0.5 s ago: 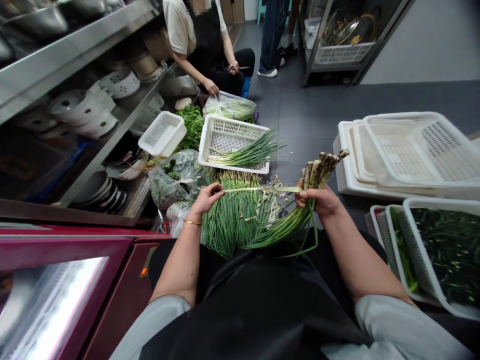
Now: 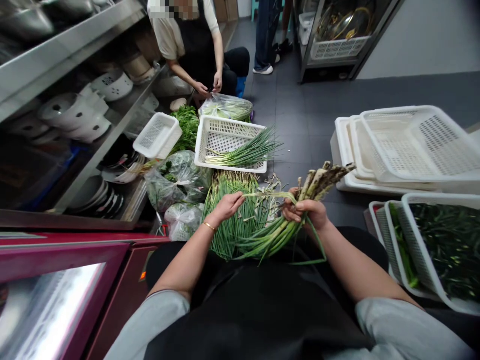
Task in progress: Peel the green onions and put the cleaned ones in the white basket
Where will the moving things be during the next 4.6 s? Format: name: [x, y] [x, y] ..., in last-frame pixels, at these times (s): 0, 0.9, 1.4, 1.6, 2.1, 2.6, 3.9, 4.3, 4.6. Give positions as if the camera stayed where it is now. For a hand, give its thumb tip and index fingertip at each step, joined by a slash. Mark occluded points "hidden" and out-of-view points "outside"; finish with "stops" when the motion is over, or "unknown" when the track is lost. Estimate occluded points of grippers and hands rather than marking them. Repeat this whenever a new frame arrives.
bunch of unpeeled green onions: [293, 220] [282, 203] [292, 200] [285, 201] [284, 203] [283, 203] [308, 204] [273, 206] [285, 204]
bunch of peeled green onions: hidden hidden hidden [233, 203] [245, 203] [244, 202] [214, 204] [244, 208] [243, 208]
left hand: [242, 198]/[239, 204] [262, 197]/[262, 202] unknown
right hand: [300, 202]/[295, 198] [272, 187]/[273, 188] [279, 184]/[281, 182] [272, 187]/[277, 183] [277, 187]/[276, 181] [279, 185]/[279, 178] [304, 175]/[303, 177] [261, 191]/[264, 192] [271, 187]/[280, 192]

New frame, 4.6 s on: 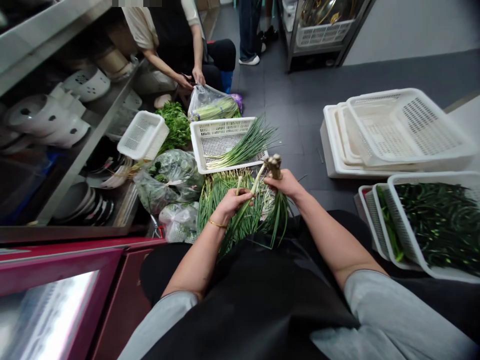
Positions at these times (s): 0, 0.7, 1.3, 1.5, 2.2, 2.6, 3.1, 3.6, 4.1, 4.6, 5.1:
bunch of peeled green onions: [235, 202] [234, 203] [240, 203] [239, 201] [236, 207] [237, 207] [234, 208] [256, 203] [235, 202] [236, 204] [229, 206]
left hand: [255, 194]/[253, 196] [252, 201]/[250, 202] [257, 198]/[255, 198] [258, 193]/[257, 195] [255, 205]/[254, 203] [252, 204]/[251, 203] [249, 203]/[246, 205] [272, 197]/[266, 195] [251, 191]/[252, 193] [255, 196]/[250, 200] [246, 199]/[242, 201]
right hand: [263, 179]/[271, 184] [265, 176]/[272, 182] [255, 183]/[263, 188] [257, 183]/[262, 185] [279, 165]/[284, 168] [259, 182]/[263, 180] [260, 182]/[264, 184] [268, 166]/[273, 170] [261, 179]/[263, 177] [255, 184]/[259, 186] [278, 171]/[284, 171]

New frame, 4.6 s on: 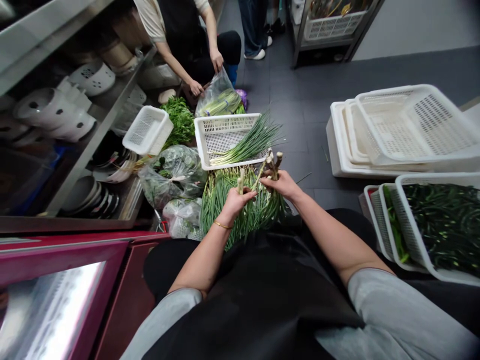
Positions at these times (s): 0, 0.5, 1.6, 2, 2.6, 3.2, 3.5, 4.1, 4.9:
bunch of unpeeled green onions: [274, 192] [291, 191] [297, 183] [299, 187] [281, 188] [269, 192] [284, 186] [268, 194] [270, 195]
bunch of peeled green onions: [240, 200] [232, 203] [229, 207] [216, 209] [232, 199] [240, 204] [232, 201] [241, 200] [236, 200]
left hand: [258, 193]/[253, 197] [249, 196]/[245, 197] [246, 204]/[245, 206] [233, 208]/[232, 211] [251, 185]/[256, 193] [259, 196]/[257, 193] [249, 188]/[245, 191] [260, 191]/[257, 193] [252, 189]/[249, 189]
right hand: [259, 181]/[263, 183] [284, 167]/[289, 167] [294, 156]/[300, 159] [292, 158]/[297, 159] [272, 165]/[273, 165] [263, 174]/[263, 171] [278, 158]/[280, 160] [256, 184]/[261, 185] [257, 190]/[263, 192]

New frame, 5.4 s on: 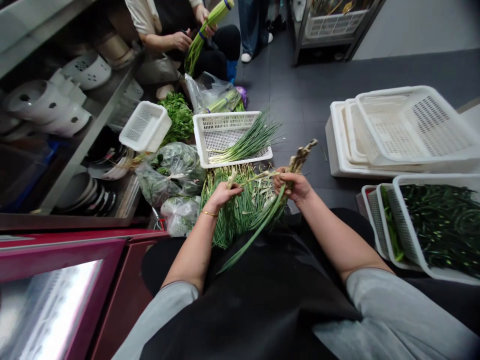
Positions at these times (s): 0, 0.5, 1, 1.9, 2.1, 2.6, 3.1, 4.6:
bunch of unpeeled green onions: [281, 196] [289, 189] [272, 192] [287, 190] [277, 189] [283, 185] [275, 190] [314, 180]
bunch of peeled green onions: [227, 198] [224, 201] [241, 203] [230, 206] [239, 204] [231, 200] [246, 197] [223, 203]
left hand: [245, 190]/[243, 192] [239, 190]/[242, 194] [255, 199]/[257, 204] [242, 203]/[247, 204] [256, 199]/[258, 202] [248, 189]/[242, 196] [264, 190]/[259, 190] [237, 199]/[234, 197]
right hand: [278, 177]/[281, 178] [269, 169]/[273, 166] [257, 192]/[267, 194] [273, 164]/[275, 168] [261, 173]/[265, 178] [272, 163]/[276, 165] [265, 168]/[269, 172] [306, 153]/[308, 157]

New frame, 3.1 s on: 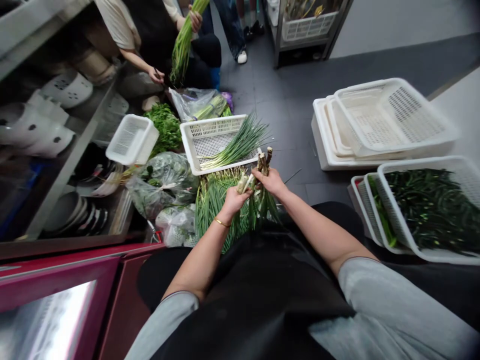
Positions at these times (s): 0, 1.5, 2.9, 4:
bunch of unpeeled green onions: [264, 190] [301, 177] [264, 189] [281, 170]
bunch of peeled green onions: [238, 200] [215, 208] [225, 208] [214, 203]
left hand: [254, 191]/[250, 191] [228, 202]/[226, 201] [242, 192]/[242, 198] [224, 184]/[224, 184]
right hand: [252, 170]/[257, 173] [291, 151]/[294, 155] [251, 164]/[253, 168] [295, 138]/[289, 135]

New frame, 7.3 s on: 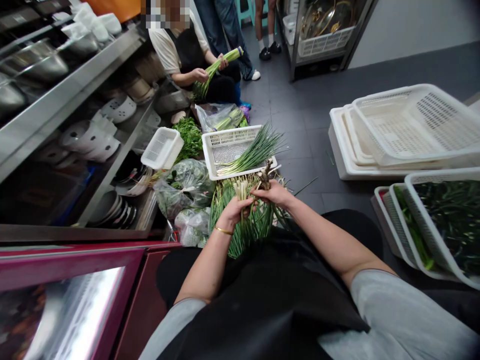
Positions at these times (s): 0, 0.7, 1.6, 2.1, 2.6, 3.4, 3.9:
bunch of unpeeled green onions: [269, 198] [270, 196] [290, 187] [274, 190] [262, 192] [301, 193] [326, 202]
bunch of peeled green onions: [243, 210] [244, 210] [233, 209] [252, 204] [244, 203] [236, 191] [238, 182]
left hand: [254, 199]/[254, 201] [257, 201]/[257, 203] [240, 189]/[246, 195] [269, 189]/[266, 187] [257, 186]/[254, 188] [241, 160]/[235, 163] [236, 141]/[230, 143]
right hand: [254, 191]/[254, 190] [257, 187]/[260, 186] [279, 163]/[280, 167] [267, 171]/[263, 169] [256, 184]/[267, 189] [285, 190]/[291, 191] [309, 191]/[314, 191]

